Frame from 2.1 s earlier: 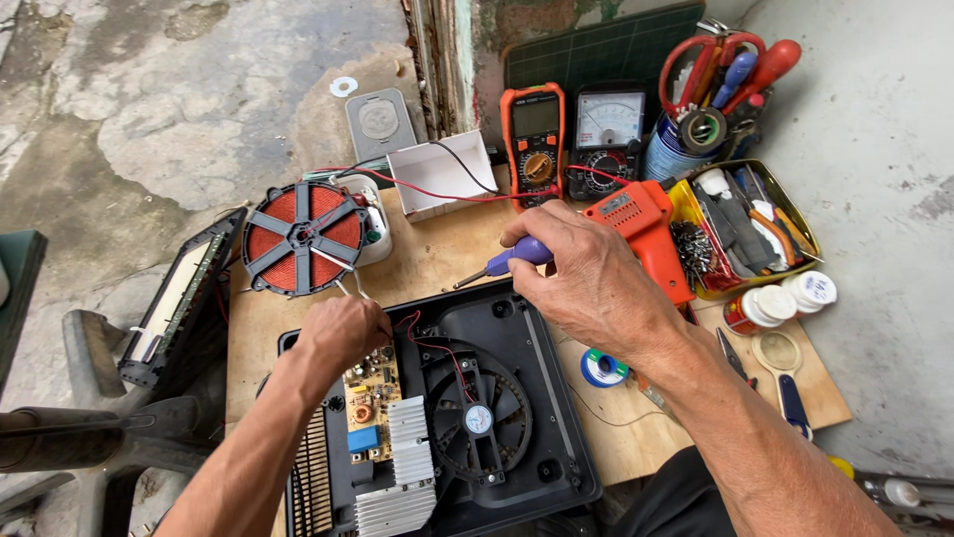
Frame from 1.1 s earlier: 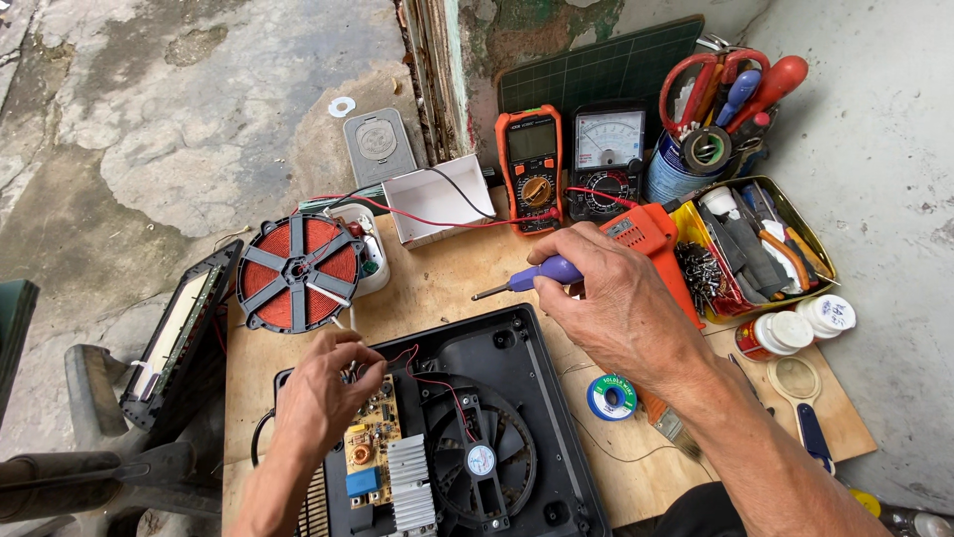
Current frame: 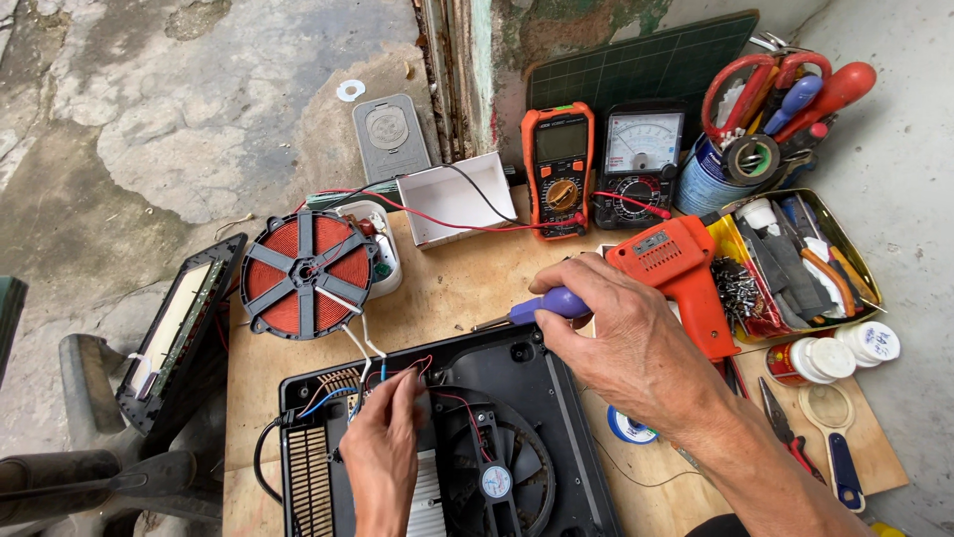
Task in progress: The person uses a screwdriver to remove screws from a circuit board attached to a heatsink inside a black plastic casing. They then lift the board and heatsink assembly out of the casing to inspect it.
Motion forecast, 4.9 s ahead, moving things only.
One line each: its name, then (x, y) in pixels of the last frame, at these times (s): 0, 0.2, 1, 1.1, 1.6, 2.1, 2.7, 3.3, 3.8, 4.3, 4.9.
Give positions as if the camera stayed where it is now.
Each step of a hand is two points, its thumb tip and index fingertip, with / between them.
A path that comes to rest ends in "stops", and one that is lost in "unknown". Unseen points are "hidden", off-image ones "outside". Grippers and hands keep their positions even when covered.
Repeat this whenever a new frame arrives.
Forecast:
purple-handled screwdriver: (534, 310) (499, 321) (337, 512) (333, 526) (341, 536) outside outside outside outside outside outside
left hand: (406, 382)/(420, 380) (328, 440)/(349, 443) outside/(339, 512) outside/(344, 512) outside/(344, 511) outside/(344, 510) outside/(345, 510) outside/(357, 523) outside outside/(361, 524) (392, 514)/(388, 525)
right hand: (544, 316)/(538, 292) (497, 332)/(495, 293) (322, 526)/(318, 493) outside/(313, 512) outside/(322, 531) outside/(325, 531) outside outside outside outside outside

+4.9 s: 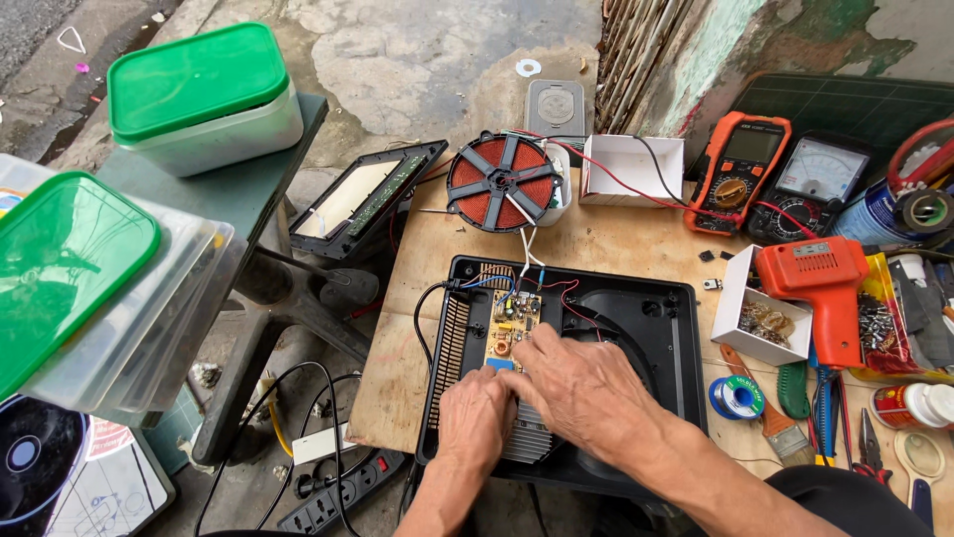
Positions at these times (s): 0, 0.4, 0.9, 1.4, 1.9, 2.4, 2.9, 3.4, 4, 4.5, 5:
purple-handled screwdriver: (514, 377) (521, 377) (528, 378) (585, 371) (586, 372) (579, 386) (581, 385) (580, 383) (579, 382) hidden hidden
left hand: (507, 392)/(503, 398) (494, 392)/(497, 405) (508, 384)/(505, 389) (512, 383)/(503, 391) (507, 388)/(506, 391) (508, 386)/(508, 385) (495, 392)/(506, 389) (497, 390)/(507, 389) (501, 388)/(506, 389) (544, 340)/(538, 337) (583, 284)/(578, 286)
right hand: (521, 376)/(525, 378) (513, 377)/(509, 385) (551, 385)/(523, 375) (595, 372)/(591, 363) (596, 374)/(594, 364) (577, 396)/(583, 377) (574, 398)/(572, 380) (566, 377)/(584, 366) (585, 387)/(577, 374) (568, 382)/(588, 392) (587, 396)/(572, 385)

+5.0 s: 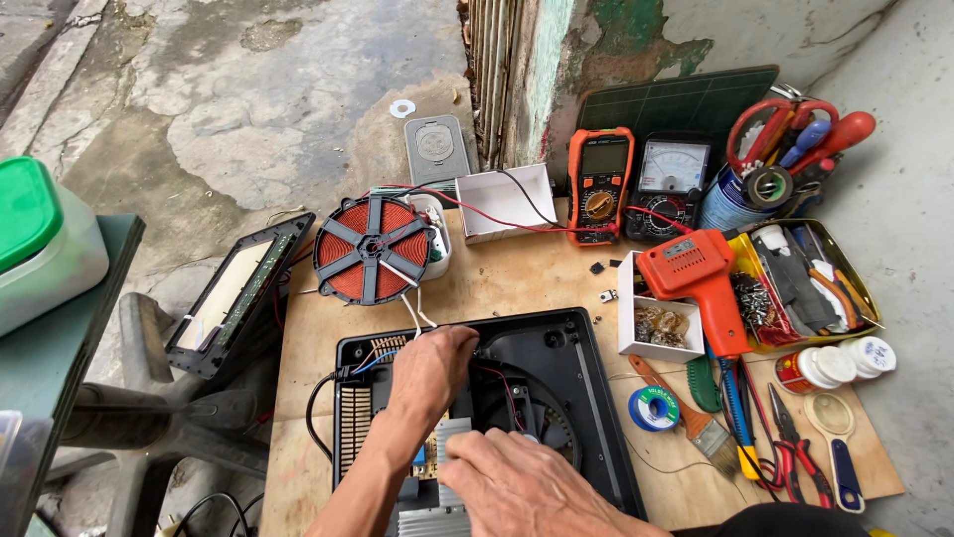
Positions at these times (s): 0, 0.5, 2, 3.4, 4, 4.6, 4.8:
purple-handled screwdriver: hidden hidden hidden (547, 353) (550, 369) (557, 353) (569, 325)
left hand: (473, 341)/(472, 340) (473, 475)/(486, 466) (475, 469)/(463, 465) (430, 458)/(390, 446) (424, 455)/(390, 445) (377, 400)/(379, 382) (387, 389)/(393, 377)
right hand: (480, 485)/(460, 480) (470, 475)/(465, 455) (491, 476)/(471, 480) (556, 394)/(555, 375) (436, 481)/(436, 419) (567, 379)/(583, 376) (573, 360)/(587, 358)

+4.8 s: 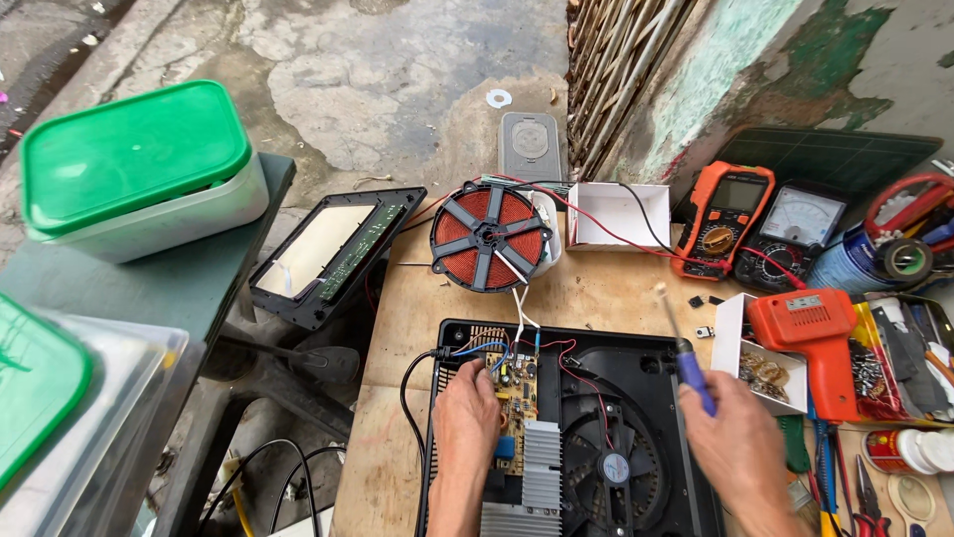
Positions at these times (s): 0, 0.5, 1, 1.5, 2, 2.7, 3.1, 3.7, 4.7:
purple-handled screwdriver: (686, 355) (588, 320) (528, 328) (518, 333) (518, 334) (498, 335) hidden hidden hidden
left hand: (480, 375)/(481, 364) (481, 373)/(483, 362) (484, 376)/(494, 367) (485, 376)/(490, 366) (486, 375)/(492, 366) (488, 381)/(490, 365) (495, 371)/(488, 348) (509, 351)/(499, 349) (487, 357)/(480, 368)
right hand: (681, 390)/(690, 390) (589, 342)/(595, 315) (525, 340)/(530, 324) (517, 344)/(520, 327) (515, 345)/(517, 332) (492, 346)/(515, 333) (487, 344)/(502, 334) (483, 343)/(494, 337) (478, 335)/(491, 334)

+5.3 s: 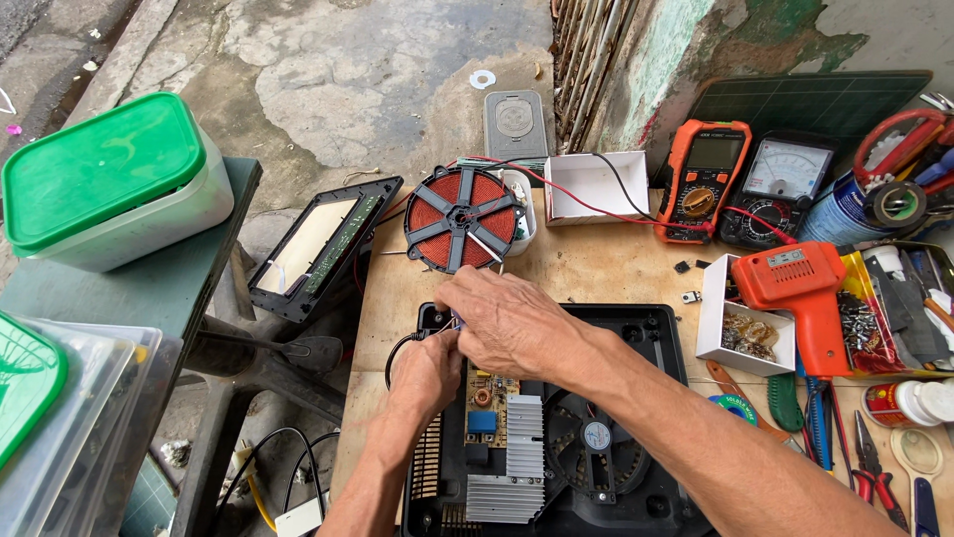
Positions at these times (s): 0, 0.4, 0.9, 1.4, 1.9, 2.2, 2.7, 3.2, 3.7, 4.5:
purple-handled screwdriver: (455, 321) (460, 313) (467, 304) (627, 324) (673, 398) (643, 403) (654, 367) (654, 411) stops
circuit board with heatsink: (501, 418) (501, 418) (501, 418) (501, 418) (501, 418) (501, 418) (501, 418) (498, 416) (501, 418) (491, 466)
left hand: (455, 353)/(462, 352) (461, 351)/(464, 348) (466, 347)/(460, 345) (466, 350)/(470, 339) (497, 338)/(488, 331) (554, 329)/(543, 327) (496, 422)/(459, 396) (498, 424)/(462, 418) (498, 428)/(473, 421) (487, 491)/(448, 490)
right hand: (462, 323)/(446, 309) (463, 323)/(451, 305) (486, 328)/(474, 336) (662, 338)/(644, 334) (707, 430)/(695, 397) (679, 439)/(669, 415) (632, 420)/(649, 400) (595, 439)/(609, 426) (587, 439)/(602, 420) (528, 506)/(530, 458)

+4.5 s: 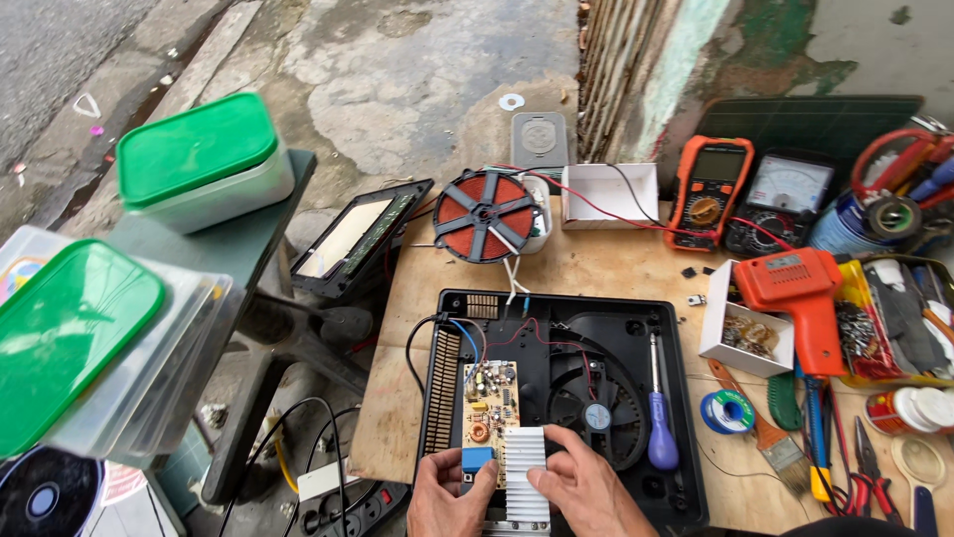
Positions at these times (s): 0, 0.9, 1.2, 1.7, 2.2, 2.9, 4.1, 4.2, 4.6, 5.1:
circuit board with heatsink: (502, 440) (497, 445) (491, 443) (493, 441) (496, 444) (495, 446) (488, 447) (491, 444) (516, 435) (538, 428)
red and black fan wire: (552, 342) (552, 342) (543, 334) (544, 331) (544, 331) (544, 331) (516, 323) (555, 313) (547, 320) (547, 320)
left hand: (497, 458)/(461, 457) (481, 451)/(465, 438) (476, 449)/(459, 431) (474, 451)/(464, 432) (474, 452)/(466, 431) (476, 451)/(469, 433) (470, 445)/(461, 431) (467, 444)/(460, 429) (495, 443)/(484, 428) (526, 454)/(510, 417)
right hand: (534, 470)/(539, 434) (533, 464)/(541, 430) (517, 373)/(513, 371) (491, 368)/(486, 366) (491, 369)/(493, 367) (499, 364)/(504, 368) (518, 329)/(519, 329) (566, 320)/(565, 318) (534, 360)/(532, 355) (534, 360)/(529, 340)

